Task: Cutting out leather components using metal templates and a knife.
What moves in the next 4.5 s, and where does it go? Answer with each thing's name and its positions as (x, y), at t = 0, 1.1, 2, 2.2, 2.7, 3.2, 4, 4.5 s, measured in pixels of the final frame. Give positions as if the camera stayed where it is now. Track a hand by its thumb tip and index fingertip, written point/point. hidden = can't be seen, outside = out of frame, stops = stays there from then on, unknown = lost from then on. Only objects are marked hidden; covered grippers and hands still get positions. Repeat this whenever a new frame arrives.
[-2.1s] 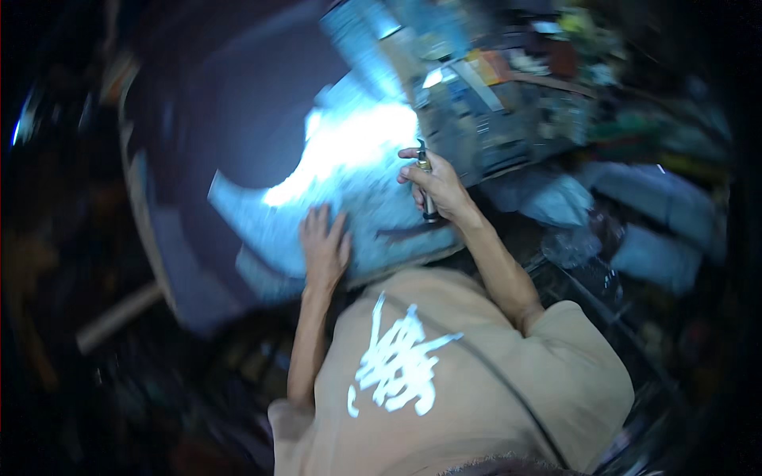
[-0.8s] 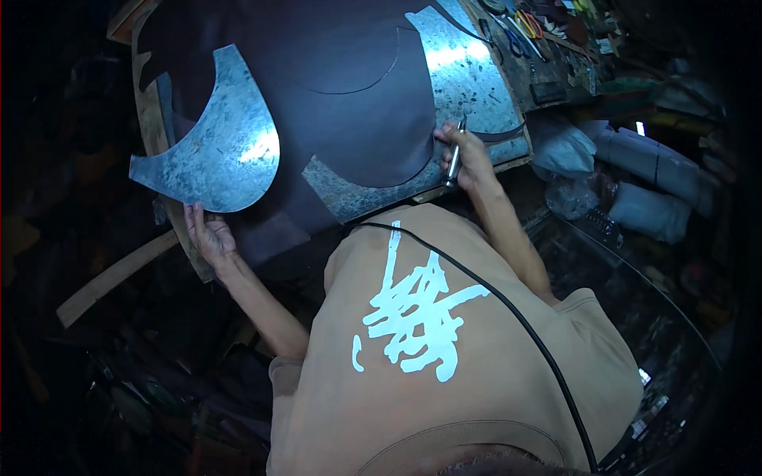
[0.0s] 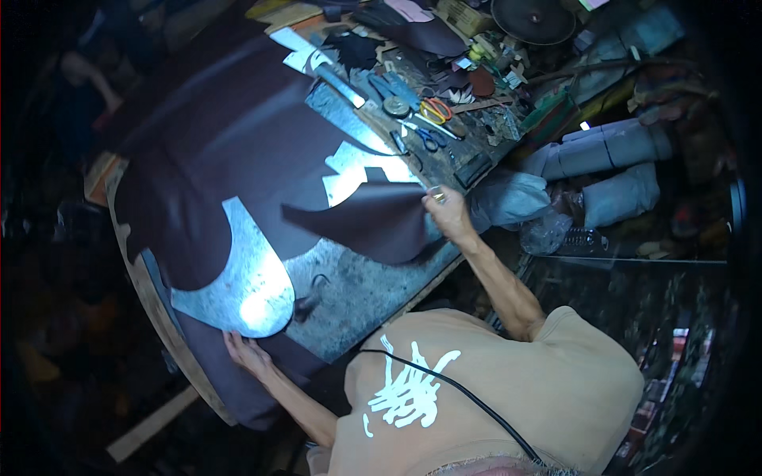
curved metal template: (244, 289) (237, 299) (201, 287) (234, 232) (395, 191) (376, 196) (424, 174) (439, 168)
metal-handled knife: (438, 198) (480, 52) (406, 221) (395, 234) (439, 233) (427, 238) (454, 235) (461, 232)
large dark purple leather hide: (214, 137) (214, 137) (214, 137) (214, 137) (214, 137) (214, 137) (235, 220) (244, 254)
curved dark leather cutout: (375, 223) (444, 37) (422, 46) stops
left hand: (231, 328)/(223, 322) (225, 334)/(219, 341) (197, 332)/(185, 325) (217, 278)/(204, 268) (325, 282)/(308, 269) (221, 354)/(198, 362) (239, 430)/(237, 433) (235, 414)/(228, 415)
right hand: (426, 198)/(426, 198) (472, 38)/(472, 42) (393, 229)/(389, 228) (375, 242)/(367, 234) (425, 207)/(433, 203) (414, 220)/(422, 216) (452, 210)/(457, 208) (462, 204)/(464, 201)

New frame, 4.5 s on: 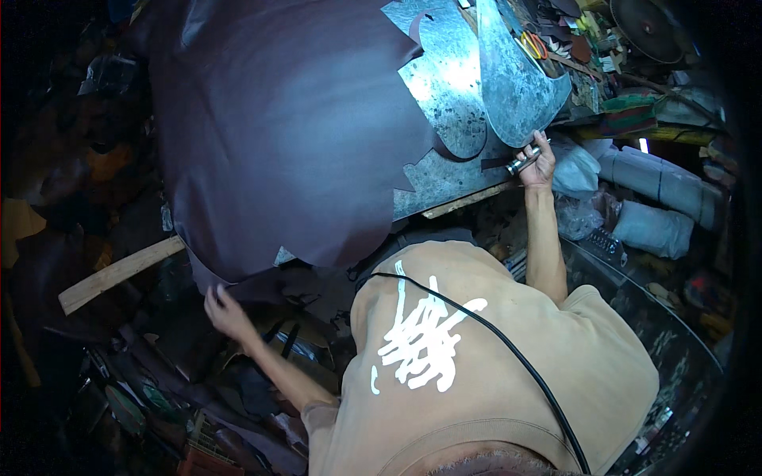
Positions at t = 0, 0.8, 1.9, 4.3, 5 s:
curved metal template: (519, 95) (566, 127) (466, 58) (327, 107) (327, 107)
metal-handled knife: (525, 161) (552, 200) (509, 121) hidden hidden
large dark purple leather hide: (280, 119) (279, 86) (245, 119) (270, 56) (284, 34)
left hand: (219, 287)/(210, 287) (469, 51)/(465, 35) (206, 253)/(178, 260) (165, 123)/(144, 126) (208, 261)/(197, 275)
right hand: (536, 134)/(539, 132) (569, 180)/(566, 179) (509, 89)/(512, 87) outside (456, 103)/(459, 96)

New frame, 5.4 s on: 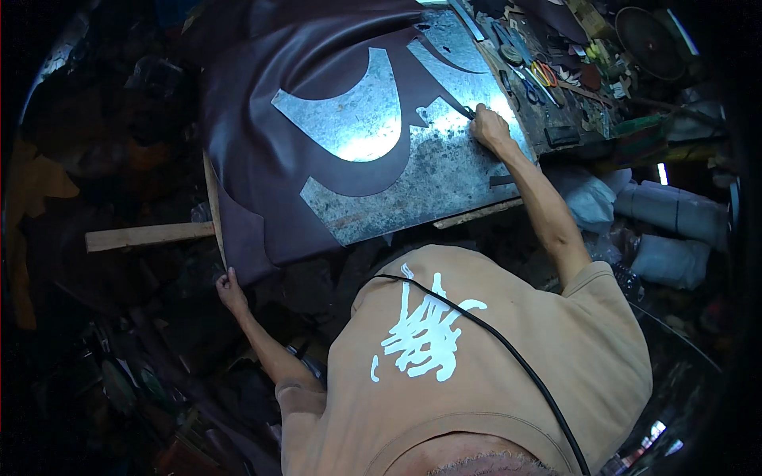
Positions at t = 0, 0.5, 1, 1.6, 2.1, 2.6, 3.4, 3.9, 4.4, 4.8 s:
curved metal template: (355, 121) (355, 121) (355, 121) (366, 159) (367, 181) (370, 187) (368, 188) (369, 184) (394, 133) (395, 131)
metal-handled knife: hidden hidden hidden (412, 84) (420, 106) (434, 165) (438, 195) (436, 192) (459, 156) (472, 158)
large dark purple leather hide: (304, 62) (320, 82) (326, 108) (320, 96) (320, 96) (320, 96) (320, 96) (320, 96) (320, 96) (296, 132)
left hand: (230, 267)/(227, 274) (232, 286)/(233, 292) (225, 276)/(221, 279) (367, 214)/(334, 190) (369, 231)/(339, 208) (363, 240)/(335, 217) (364, 238)/(335, 204) (364, 233)/(337, 200) (394, 181)/(364, 154) (349, 190)/(313, 179)
right hand: (477, 121)/(482, 116) (507, 151)/(510, 146) (479, 143)/(484, 132) (404, 94)/(405, 74) (415, 116)/(412, 96) (426, 171)/(430, 144) (429, 198)/(431, 168) (427, 198)/(430, 168) (447, 162)/(454, 142) (458, 161)/(460, 146)

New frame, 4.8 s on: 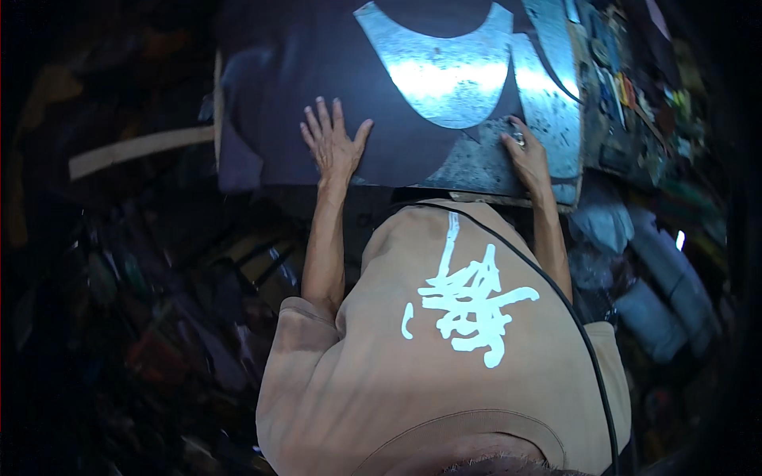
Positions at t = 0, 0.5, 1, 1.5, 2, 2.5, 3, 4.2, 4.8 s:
curved metal template: (443, 77) (443, 77) (443, 77) (443, 77) (443, 77) (443, 77) (443, 77) (439, 64) (384, 64)
metal-handled knife: (518, 138) (523, 135) (528, 128) (520, 131) (559, 87) (563, 22) outside (486, 105) (541, 154)
large dark purple leather hide: (321, 54) (331, 74) (323, 75) (333, 43) outside outside outside outside outside
left hand: (371, 123)/(334, 101) (299, 160)/(268, 152) (197, 178)/(200, 176) (206, 172)/(196, 178) (229, 65)/(219, 64) (230, 38)/(207, 52) (181, 38)/(178, 47) (453, 123)/(438, 79) (415, 109)/(388, 76)
right hand: (501, 136)/(509, 119) (508, 135)/(517, 118) (513, 128)/(521, 114) (508, 132)/(520, 118) (545, 58)/(542, 51) outside outside (474, 100)/(488, 80) (537, 151)/(549, 137)

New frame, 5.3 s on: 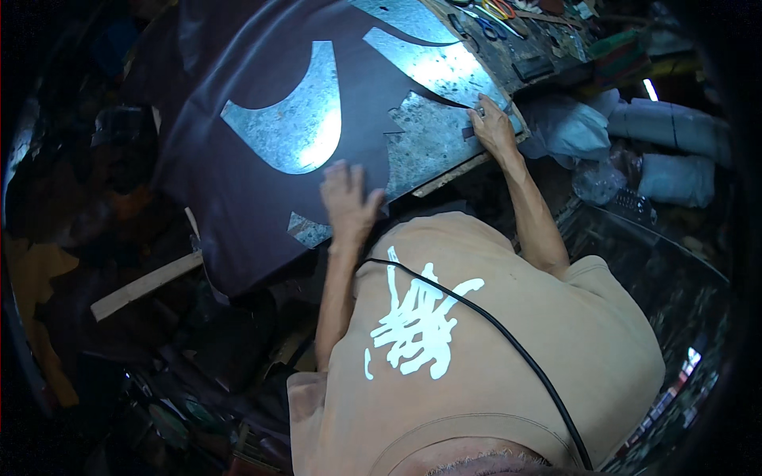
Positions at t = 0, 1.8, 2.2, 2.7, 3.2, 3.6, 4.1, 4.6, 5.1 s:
curved metal template: (295, 131) (295, 131) (295, 131) (306, 141) (326, 171) (326, 176) (323, 179) (328, 175) (331, 172)
metal-handled knife: (480, 111) (390, 138) (393, 143) (391, 137) (393, 135) (391, 135) (393, 132) (401, 91) (365, 71)
left hand: (381, 193)/(357, 166) (346, 182)/(316, 163) (347, 207)/(324, 188) (337, 124)/(306, 102) (367, 164)/(332, 133) (367, 163)/(331, 133) (354, 221)/(310, 201) (351, 221)/(312, 203) (350, 228)/(309, 208)
right hand: (472, 113)/(477, 104) (404, 140)/(392, 126) (402, 149)/(395, 134) (396, 141)/(396, 131) (396, 142)/(393, 128) (395, 141)/(393, 127) (395, 137)/(394, 124) (387, 87)/(384, 79) (368, 79)/(365, 69)

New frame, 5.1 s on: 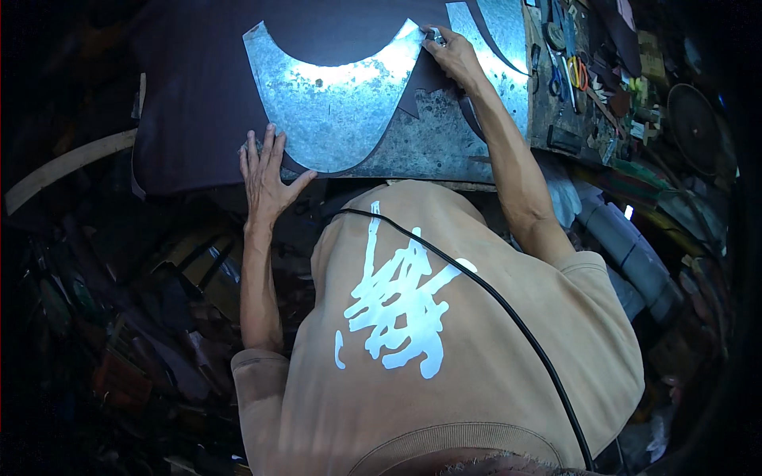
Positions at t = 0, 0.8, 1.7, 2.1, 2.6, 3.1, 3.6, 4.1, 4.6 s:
curved metal template: (331, 113) (335, 103) (335, 103) (335, 103) (335, 103) (328, 111) (324, 116) (331, 112) (401, 145)
metal-handled knife: (435, 38) (433, 40) (527, 70) (549, 96) stops
left hand: (311, 172)/(281, 131) (368, 143)/(342, 97) (374, 122)/(364, 74) (356, 162)/(339, 120) (334, 158)/(298, 132) (314, 154)/(289, 142) (279, 158)/(281, 146) (336, 134)/(304, 96) (377, 195)/(368, 140)
right hand: (425, 43)/(428, 31) (421, 47)/(423, 32) (509, 57)/(508, 54) (543, 92)/(551, 82) (447, 67)/(453, 46) (348, 96)/(346, 67) (345, 113)/(341, 80) (357, 152)/(360, 123) (416, 195)/(409, 191)

